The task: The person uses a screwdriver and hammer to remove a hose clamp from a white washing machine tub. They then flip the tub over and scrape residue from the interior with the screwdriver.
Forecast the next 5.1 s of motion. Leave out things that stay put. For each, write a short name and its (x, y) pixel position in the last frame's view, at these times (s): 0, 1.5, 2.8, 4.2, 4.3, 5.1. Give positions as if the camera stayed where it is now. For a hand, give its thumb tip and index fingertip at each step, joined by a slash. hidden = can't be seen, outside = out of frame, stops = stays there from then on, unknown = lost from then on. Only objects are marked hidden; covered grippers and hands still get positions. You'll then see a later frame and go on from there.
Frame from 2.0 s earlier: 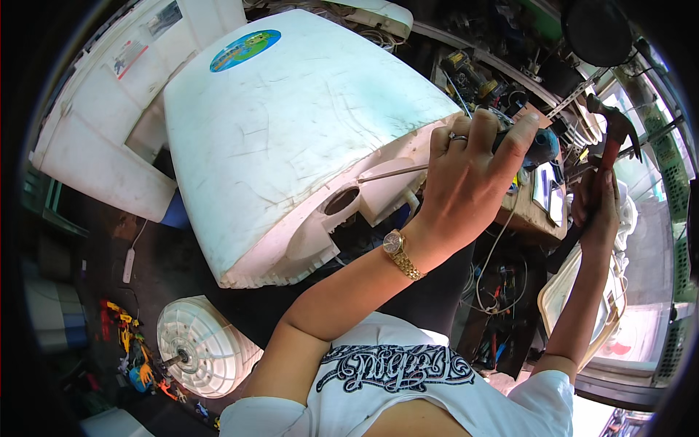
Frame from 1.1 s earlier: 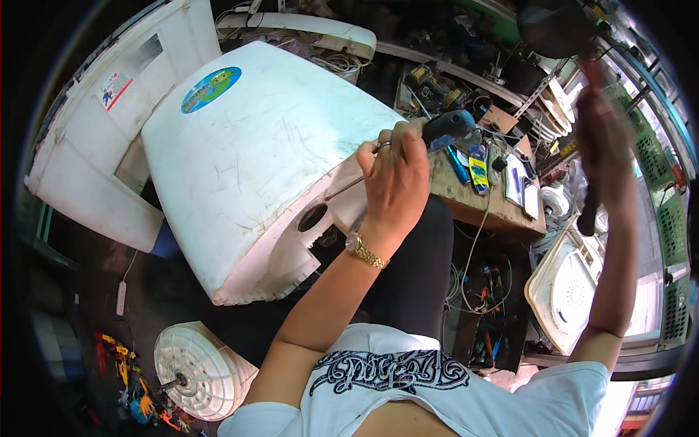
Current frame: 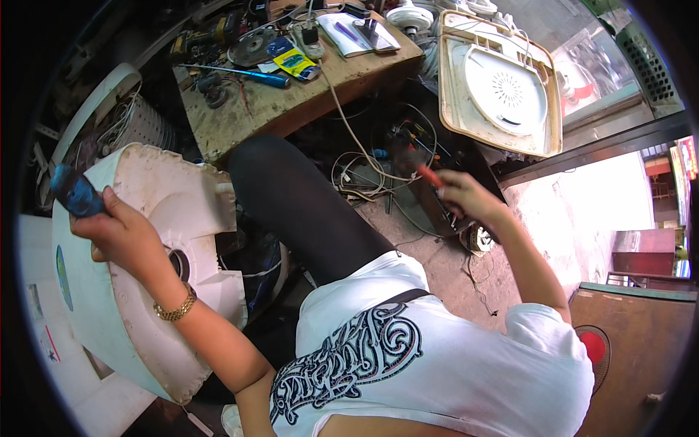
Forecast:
long screwdriver with blue and black handle: (83, 200) (77, 217) (72, 226) (100, 212) (101, 208) (157, 129)
red-handled claw hammer: (430, 177) (449, 175) (453, 181) hidden hidden hidden
dark steel claw hammer: hidden hidden hidden (462, 185) (466, 190) (368, 72)
left hand: (108, 189)/(90, 206) (103, 196)/(85, 220) (98, 203)/(81, 228) (118, 200)/(96, 209) (117, 191)/(93, 201) (168, 140)/(134, 139)
right hand: (439, 194)/(428, 184) (454, 181)/(452, 175) (381, 159)/(384, 159) (468, 195)/(472, 187) (468, 199)/(472, 190) (382, 90)/(373, 80)

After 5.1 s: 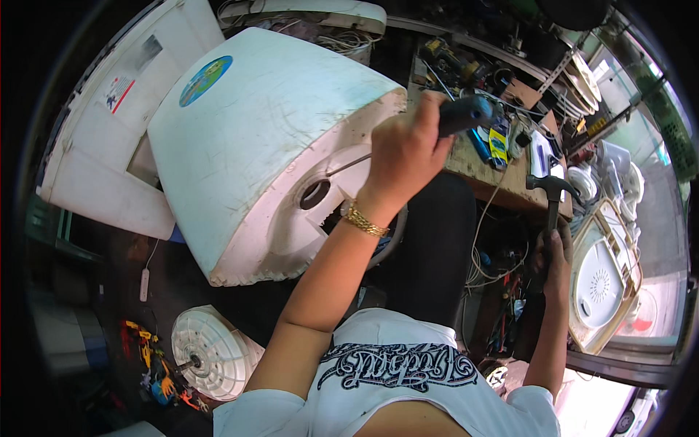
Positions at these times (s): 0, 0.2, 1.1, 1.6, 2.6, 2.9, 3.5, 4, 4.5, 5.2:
long screwdriver with blue and black handle: (452, 117) (453, 120) (391, 83) (389, 85) (355, 83) (351, 82) (349, 75) (309, 89) (456, 188) (475, 148)
dark steel claw hammer: (552, 213) (577, 181) (580, 30) (490, 49) outside (509, 1) (550, 24) (456, 147) (459, 157) (455, 150)
left hand: (445, 130)/(437, 102) (447, 128)/(441, 98) (400, 97)/(368, 90) (397, 93)/(363, 91) (368, 104)/(362, 74) (361, 104)/(355, 74) (358, 85)/(356, 64) (287, 57)/(299, 44) (444, 183)/(459, 174) (378, 217)/(377, 213)
right hand: (551, 232)/(548, 219) (577, 194)/(569, 178) (582, 45)/(554, 46) (501, 70)/(503, 66) (482, 7)/(477, 25) unknown

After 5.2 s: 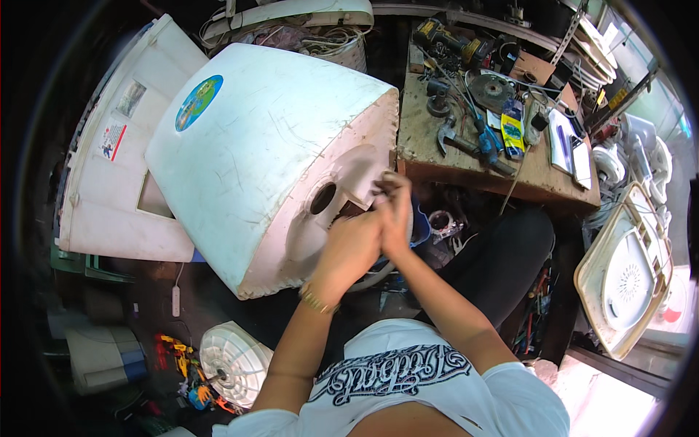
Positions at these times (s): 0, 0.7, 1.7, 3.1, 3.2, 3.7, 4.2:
long screwdriver with blue and black handle: (486, 142) (486, 142) (486, 142) (475, 113) (477, 115) (481, 128) (508, 157)
left hand: (379, 233)/(377, 228) (254, 243)/(242, 211) (312, 204)/(339, 186) (326, 211)/(349, 201) (366, 214)/(378, 211) (464, 162)/(480, 133) (491, 165)/(505, 124)
right hand: (373, 197)/(384, 177) (311, 198)/(338, 173) (322, 182)/(344, 179) (467, 137)/(468, 123) (472, 148)/(473, 124) (478, 141)/(484, 126) (452, 138)/(449, 124)

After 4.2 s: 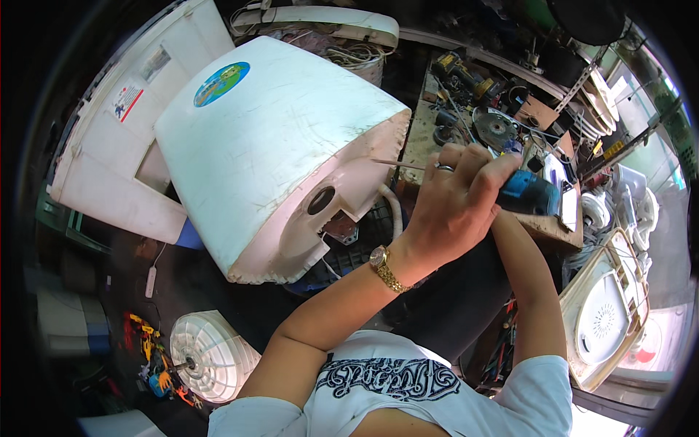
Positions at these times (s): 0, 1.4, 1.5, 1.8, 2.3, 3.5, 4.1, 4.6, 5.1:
long screwdriver with blue and black handle: (509, 190) (349, 149) (345, 148) (341, 140) (360, 131) (418, 110) (379, 108) (378, 116) (291, 70)
dark steel claw hammer: hidden (507, 125) (507, 123) (480, 83) (466, 96) (467, 101) (482, 11) (478, 69) (449, 152)
left hand: (491, 195)/(512, 161) (404, 137)/(382, 126) (401, 136)/(379, 126) (391, 131)/(370, 123) (395, 133)/(369, 120) (408, 128)/(417, 93) (390, 131)/(396, 103) (380, 130)/(380, 101) (256, 33)/(288, 32)
right hand: (453, 168)/(453, 154) (506, 132)/(508, 125) (507, 131)/(508, 122) (487, 97)/(488, 79) (441, 119)/(454, 88) (428, 95)/(436, 91) (514, 39)/(508, 20) (437, 90)/(452, 63) (442, 159)/(452, 152)

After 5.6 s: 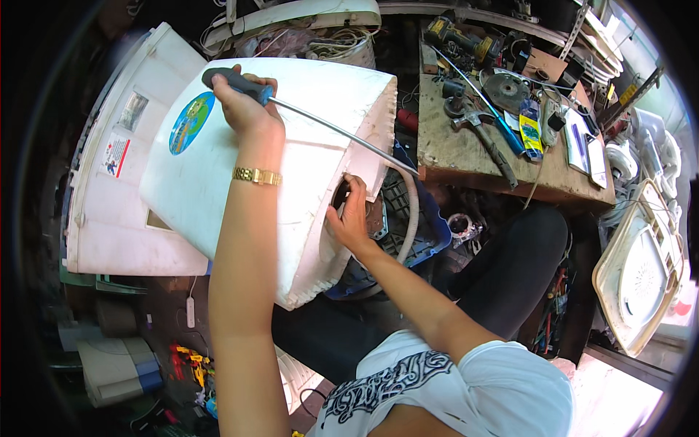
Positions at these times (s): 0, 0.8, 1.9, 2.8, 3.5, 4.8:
long screwdriver with blue and black handle: (265, 96) (283, 94) (223, 135) (441, 117) (426, 100) (419, 105)
dark steel claw hammer: (483, 137) (483, 137) (483, 137) (483, 137) (475, 124) (548, 26)
left hand: (213, 82)/(239, 70) (233, 73)/(258, 61) (155, 96)/(197, 69) (459, 151)/(448, 93) (441, 127)/(429, 91) (436, 124)/(419, 103)
right hand: (324, 204)/(350, 172) (333, 186)/(350, 168) (320, 247)/(332, 221) (446, 218)/(455, 199) (471, 131)/(480, 117) (522, 32)/(519, 15)

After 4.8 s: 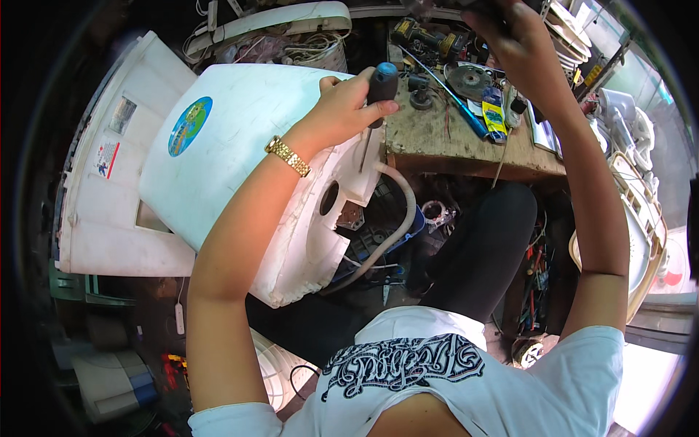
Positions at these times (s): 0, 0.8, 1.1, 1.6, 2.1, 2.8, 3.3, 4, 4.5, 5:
long screwdriver with blue and black handle: (380, 94) (373, 88) (378, 87) (380, 87) (393, 102) (375, 91) (369, 100) (368, 114) (340, 123) (322, 161)
dark steel claw hammer: (489, 13) (494, 74) (488, 85) (548, 68) (466, 47) (468, 47) (435, 34) (480, 54) (476, 64) (439, 77)
left hand: (396, 108)/(381, 92) (390, 107)/(377, 72) (395, 103)/(385, 85) (394, 105)/(380, 90) (401, 118)/(396, 85) (387, 109)/(382, 60) (384, 121)/(361, 84) (376, 127)/(367, 94) (363, 147)/(346, 95) (349, 180)/(327, 141)
right hand: (462, 21)/(461, 7) (486, 76)/(488, 79) (480, 86)/(482, 91) outside (446, 48)/(449, 46) (450, 49)/(450, 45) (433, 45)/(441, 35) (476, 56)/(474, 45) (472, 73)/(469, 61) (416, 112)/(420, 69)

